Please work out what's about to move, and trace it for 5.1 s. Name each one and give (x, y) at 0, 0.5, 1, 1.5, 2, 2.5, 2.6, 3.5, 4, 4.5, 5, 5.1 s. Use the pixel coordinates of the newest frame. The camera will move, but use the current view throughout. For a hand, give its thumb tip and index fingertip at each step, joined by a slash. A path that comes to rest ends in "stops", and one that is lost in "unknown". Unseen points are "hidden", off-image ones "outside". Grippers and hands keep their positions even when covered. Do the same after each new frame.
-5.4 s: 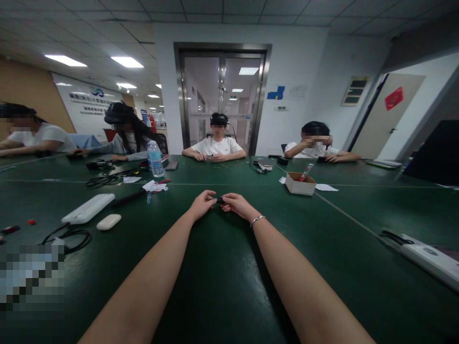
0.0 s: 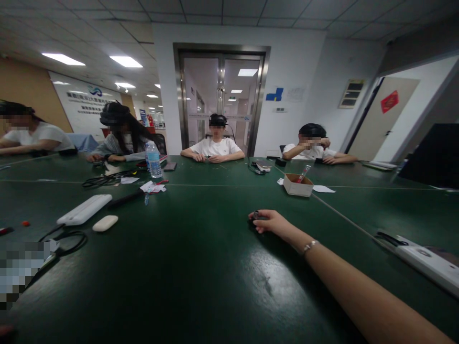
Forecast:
small black and silver device: (255, 216) (227, 201) (222, 197) (222, 202) stops
right hand: (253, 224)/(250, 217) (226, 208)/(223, 203) (219, 203)/(221, 202) (220, 210)/(221, 206) (228, 205)/(225, 199) (227, 199)/(225, 200) (228, 199)/(226, 200) (228, 204)/(226, 198) stops

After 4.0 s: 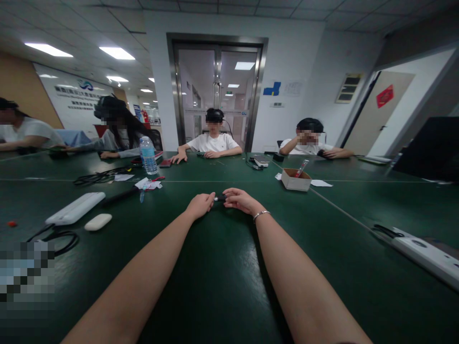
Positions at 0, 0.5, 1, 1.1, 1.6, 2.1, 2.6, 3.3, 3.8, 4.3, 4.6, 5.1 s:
left hand: (215, 193)/(212, 207) (215, 192)/(211, 208) (215, 192)/(211, 208) (215, 193)/(211, 208) (215, 193)/(210, 208) (217, 195)/(213, 204) (215, 194)/(214, 203) (216, 196)/(216, 198) stops

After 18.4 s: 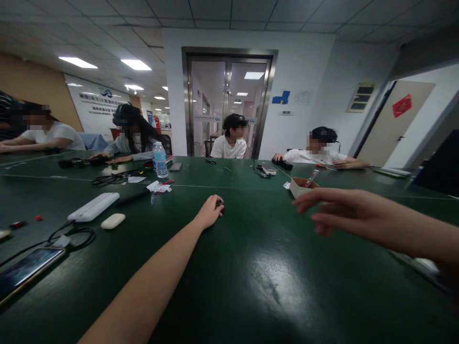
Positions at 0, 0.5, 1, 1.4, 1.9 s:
left hand: (223, 205)/(223, 203) (219, 198)/(217, 196) (220, 203)/(220, 200) stops
right hand: (312, 219)/(305, 209) (219, 203)/(218, 204) (224, 204)/(223, 200) stops

